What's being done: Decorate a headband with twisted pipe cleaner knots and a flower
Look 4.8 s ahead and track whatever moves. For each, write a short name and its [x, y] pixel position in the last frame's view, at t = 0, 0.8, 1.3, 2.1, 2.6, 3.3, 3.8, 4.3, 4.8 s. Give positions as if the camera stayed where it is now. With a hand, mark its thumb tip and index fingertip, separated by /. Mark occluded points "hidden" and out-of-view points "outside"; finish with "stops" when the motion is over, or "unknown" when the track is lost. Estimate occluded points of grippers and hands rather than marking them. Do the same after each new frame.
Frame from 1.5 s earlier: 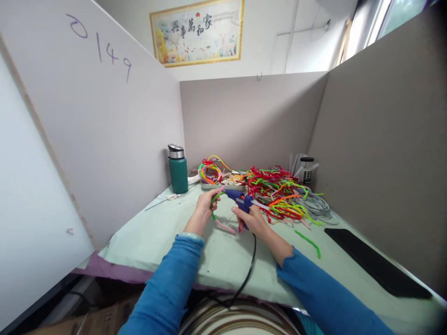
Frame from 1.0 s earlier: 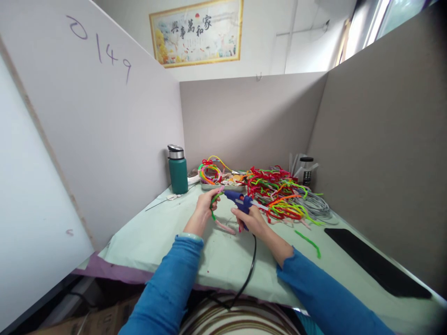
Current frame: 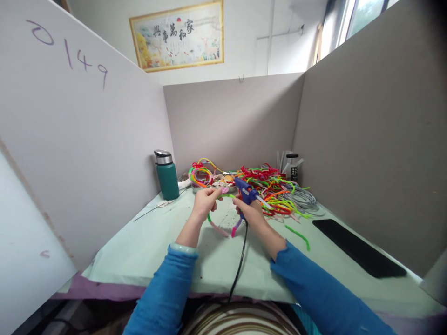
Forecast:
multicolored pipe cleaner headband: [227, 196] [231, 195] [231, 196] [231, 196] [230, 196] [230, 196] [230, 196] [230, 197] [208, 183]
blue hot glue gun: [247, 192] [249, 192] [249, 192] [249, 192] [248, 193] [248, 194] [247, 192] [247, 193] [235, 199]
small pink flower: [224, 190] [226, 190] [226, 193] [225, 192] [224, 193] [223, 193] [224, 193] [224, 194] [194, 181]
left hand: [224, 187]/[223, 196] [228, 195]/[226, 189] [227, 191]/[227, 194] [230, 197]/[226, 192] [228, 194]/[226, 195] [227, 195]/[225, 196] [226, 194]/[224, 196] [226, 195]/[223, 197] [198, 184]/[195, 187]

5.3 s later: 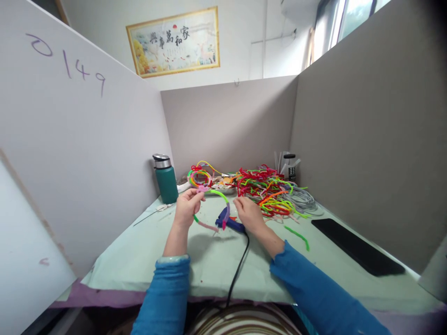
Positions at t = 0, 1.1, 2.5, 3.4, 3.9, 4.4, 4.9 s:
multicolored pipe cleaner headband: [214, 192] [226, 201] [224, 201] [223, 195] [224, 194] [224, 198] [223, 198]
small pink flower: [203, 189] [226, 198] [223, 196] [223, 190] [224, 189] [224, 194] [223, 193]
left hand: [205, 193]/[202, 195] [225, 199]/[223, 200] [223, 194]/[224, 196] [217, 193]/[217, 199] [213, 193]/[214, 198] [217, 198]/[216, 201] [215, 196]/[214, 203]
right hand: [236, 201]/[233, 206] [228, 198]/[227, 201] [226, 200]/[227, 203] [233, 196]/[231, 201] [234, 196]/[235, 203] [232, 199]/[232, 203] [232, 200]/[233, 204]

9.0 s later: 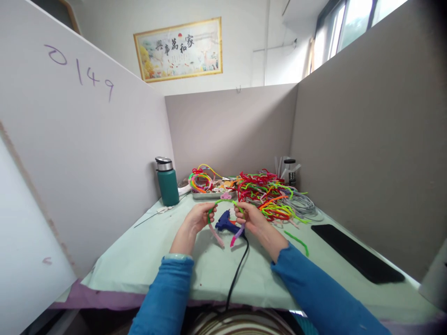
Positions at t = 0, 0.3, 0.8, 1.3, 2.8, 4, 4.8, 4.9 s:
multicolored pipe cleaner headband: [226, 201] [225, 202] [226, 203] [226, 204] [227, 219] stops
small pink flower: [226, 196] [226, 197] [226, 199] [226, 199] [228, 213] hidden hidden hidden
red pipe cleaner: hidden hidden hidden hidden [242, 203] [222, 221] [236, 219] [235, 222]
left hand: [217, 205]/[216, 207] [216, 205]/[215, 207] [216, 206]/[215, 208] [215, 207]/[215, 208] [217, 219]/[217, 221] [216, 197]/[217, 205] [209, 195]/[211, 198] [207, 195]/[209, 197]
right hand: [235, 204]/[240, 208] [234, 207]/[238, 209] [243, 204]/[242, 207] [266, 202]/[263, 203] [247, 203]/[240, 202] [225, 213]/[223, 210] [227, 214]/[230, 217] [225, 217]/[229, 219]

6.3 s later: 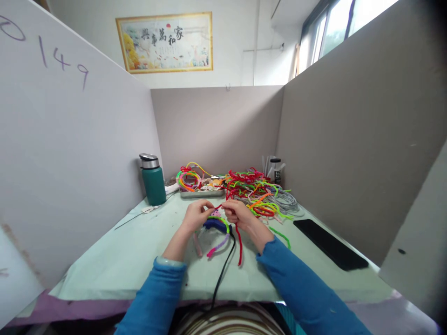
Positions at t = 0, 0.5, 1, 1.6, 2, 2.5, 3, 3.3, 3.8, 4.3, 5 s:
red pipe cleaner: [236, 224] [235, 226] [238, 225] [222, 209] [221, 208] [220, 207] [222, 205] [223, 205] [225, 219] [220, 234] [201, 235]
right hand: [222, 206]/[229, 210] [221, 205]/[228, 211] [220, 205]/[228, 209] [219, 209]/[217, 210] [219, 208]/[218, 210] [221, 207]/[219, 208] [221, 206]/[219, 206] [220, 206]/[218, 205] [220, 206]/[217, 208] [219, 206]/[217, 208] [217, 208]/[217, 212]

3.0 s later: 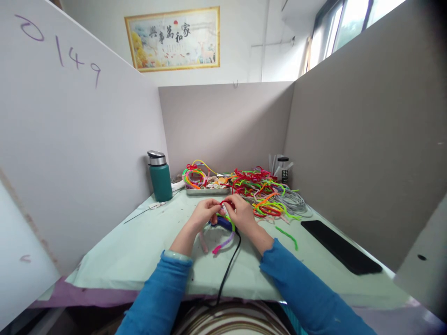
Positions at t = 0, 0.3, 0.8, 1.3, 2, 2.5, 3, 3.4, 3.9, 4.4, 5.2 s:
red pipe cleaner: [228, 203] [229, 203] [231, 217] [226, 232] [207, 231] stops
right hand: [227, 204]/[225, 204] [227, 204]/[224, 202] [226, 204]/[223, 206] [226, 203]/[223, 206] [224, 206]/[223, 209] [223, 205]/[223, 205] [223, 206]/[225, 207] [222, 205]/[223, 206] [224, 202]/[226, 206] [224, 202]/[225, 206] [213, 211]/[214, 214]

